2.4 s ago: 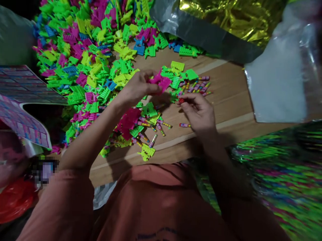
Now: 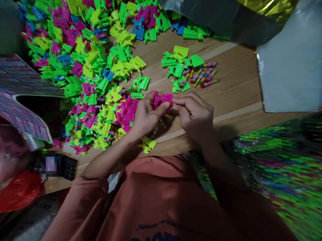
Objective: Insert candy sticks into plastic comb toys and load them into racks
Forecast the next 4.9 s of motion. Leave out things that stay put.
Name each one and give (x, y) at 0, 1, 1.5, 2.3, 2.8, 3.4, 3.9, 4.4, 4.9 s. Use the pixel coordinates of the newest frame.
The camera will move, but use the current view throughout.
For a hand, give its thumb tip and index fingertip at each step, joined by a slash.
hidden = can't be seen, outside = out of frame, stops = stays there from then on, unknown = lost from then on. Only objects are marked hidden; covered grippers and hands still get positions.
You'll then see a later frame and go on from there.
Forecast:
pink plastic comb toy: (163, 100) (139, 111) stops
green plastic comb toy: (142, 84) (144, 82) (149, 86) (163, 96) (161, 97) (156, 103) (111, 115) stops
yellow plastic comb toy: (137, 64) (137, 64) (137, 64) (137, 64) (137, 64) (137, 64) (137, 64) (151, 57) (163, 88)
colorful candy stick: hidden (184, 90) (176, 88) (175, 99) (172, 103) (167, 112) hidden hidden hidden
colorful candy stick: hidden hidden hidden hidden hidden hidden (200, 90) (188, 92) (176, 95)
left hand: (185, 102)/(166, 103) (145, 93)/(140, 78) unknown
right hand: (173, 104)/(166, 106) (180, 92)/(177, 90) (173, 92)/(172, 84) (170, 100)/(169, 97) (171, 104)/(167, 104) (165, 113)/(160, 110) (200, 90)/(198, 89) (185, 95)/(183, 91) (175, 95)/(170, 92)

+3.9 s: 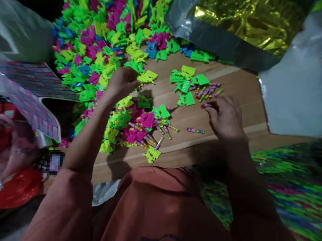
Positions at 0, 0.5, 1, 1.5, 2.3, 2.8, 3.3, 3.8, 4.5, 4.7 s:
yellow plastic comb toy: (148, 77) (162, 74) (172, 103) (174, 107) (126, 107) (126, 107) hidden hidden hidden hidden
yellow plastic comb toy: hidden hidden (143, 81) (143, 81) (143, 81) (153, 83) (179, 100) (175, 99) (172, 109) (171, 111)
colorful candy stick: (206, 106) (194, 106) (183, 109) (180, 115) hidden hidden hidden hidden hidden hidden
colorful candy stick: hidden (220, 98) (220, 98) (220, 98) (213, 104) (201, 106) (191, 102) (186, 107) (181, 116) (179, 118)
left hand: (141, 86)/(138, 81) (160, 82)/(157, 81) (187, 108)/(174, 104) (192, 115)/(176, 112) (137, 83)/(137, 78) (152, 86)/(153, 78) (189, 98)/(177, 94) (182, 106)/(174, 104) (188, 114)/(173, 110) (187, 119)/(170, 114)
right hand: (206, 105)/(204, 104) (191, 109)/(190, 105) (183, 109)/(177, 106) (181, 113)/(179, 114) (211, 107)/(207, 105) (199, 108)/(197, 105) (180, 106)/(183, 99) (184, 110)/(178, 100) (180, 116)/(175, 115) (179, 118)/(172, 118)

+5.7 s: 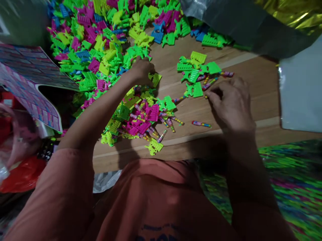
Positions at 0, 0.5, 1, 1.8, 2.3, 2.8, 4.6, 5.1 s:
yellow plastic comb toy: (155, 80) (170, 71) (193, 88) (183, 95) (183, 100) (154, 94) (152, 87) (152, 87)
yellow plastic comb toy: (139, 69) (139, 69) (139, 69) (139, 69) (139, 69) (139, 69) (186, 94) (171, 99)
colorful candy stick: hidden (207, 90) (204, 88) (192, 101) (188, 104) (157, 107) (163, 80) (163, 80)
colorful candy stick: hidden (253, 100) (253, 100) (253, 100) (253, 100) hidden (196, 99) (176, 112)
left hand: (151, 87)/(154, 78) (168, 80)/(164, 78) (187, 68)/(191, 87) (194, 99)/(183, 90) (201, 102)/(183, 97) (157, 105)/(152, 91) (204, 97)/(189, 93) (181, 112)/(168, 102)
right hand: (207, 93)/(207, 92) (201, 95)/(204, 84) (196, 95)/(199, 81) (193, 102)/(187, 97) (190, 104)/(185, 103) (226, 100)/(222, 93) (192, 102)/(191, 97) (180, 112)/(175, 109)

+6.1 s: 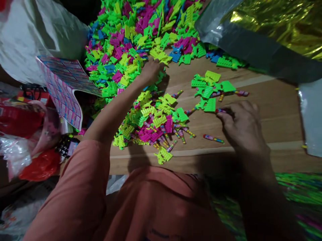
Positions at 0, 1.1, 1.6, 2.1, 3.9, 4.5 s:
green plastic comb toy: (160, 75) (195, 103) (195, 106) (162, 114) hidden hidden
colorful candy stick: (222, 110) (204, 109) (201, 114) (170, 120) hidden hidden
bunch of red-capped candy sticks: hidden (234, 93) (234, 93) (234, 93) (219, 91) (217, 97)
left hand: (167, 80)/(163, 71) (212, 110)/(198, 99) (213, 112)/(193, 108) (164, 110)/(161, 95) unknown
right hand: (218, 113)/(218, 113) (199, 110)/(198, 105) (199, 116)/(198, 115) (229, 98)/(225, 99) (205, 96)/(213, 91) (209, 104)/(210, 99)

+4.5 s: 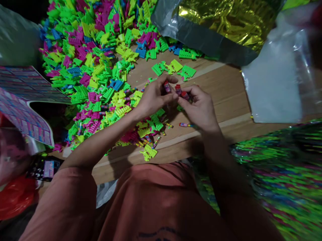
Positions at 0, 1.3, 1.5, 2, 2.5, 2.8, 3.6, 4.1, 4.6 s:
green plastic comb toy: (159, 68) (159, 68) (159, 68) (158, 70) (153, 60) (157, 95) (154, 109) (147, 107) (152, 110)
bunch of red-capped candy sticks: (176, 90) (180, 103) (185, 101) (188, 99) (185, 103) (179, 109) (173, 113) (167, 114) (174, 109)
left hand: (180, 96)/(178, 82) (168, 107)/(178, 74) (151, 92)/(159, 71) (153, 79)/(157, 71) (149, 68)/(146, 67) (154, 94)/(149, 94) (155, 112)/(152, 107) (157, 106)/(153, 101) (160, 105)/(154, 105)
right hand: (174, 97)/(175, 93) (172, 107)/(171, 99) (176, 104)/(176, 97) (179, 103)/(178, 98) (174, 107)/(172, 102) (170, 111)/(168, 105) (166, 114)/(165, 109) (163, 116)/(163, 110) (167, 113)/(167, 106)

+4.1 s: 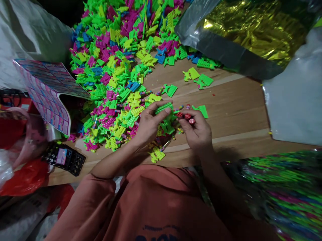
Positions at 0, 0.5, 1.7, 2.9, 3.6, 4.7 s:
green plastic comb toy: (165, 108) (171, 111) (171, 119) (111, 130) (146, 132) (170, 116)
bunch of red-capped candy sticks: (186, 117) (195, 113) (189, 126) (127, 162) (164, 136) (191, 108)
left hand: (176, 108)/(171, 103) (181, 107)/(172, 107) (187, 122)/(175, 120) (116, 132)/(112, 127) (148, 138)/(146, 131) unknown
right hand: (179, 119)/(179, 113) (184, 116)/(184, 110) (183, 123)/(175, 123) (122, 169)/(119, 162) (152, 135)/(150, 134) (186, 111)/(186, 103)

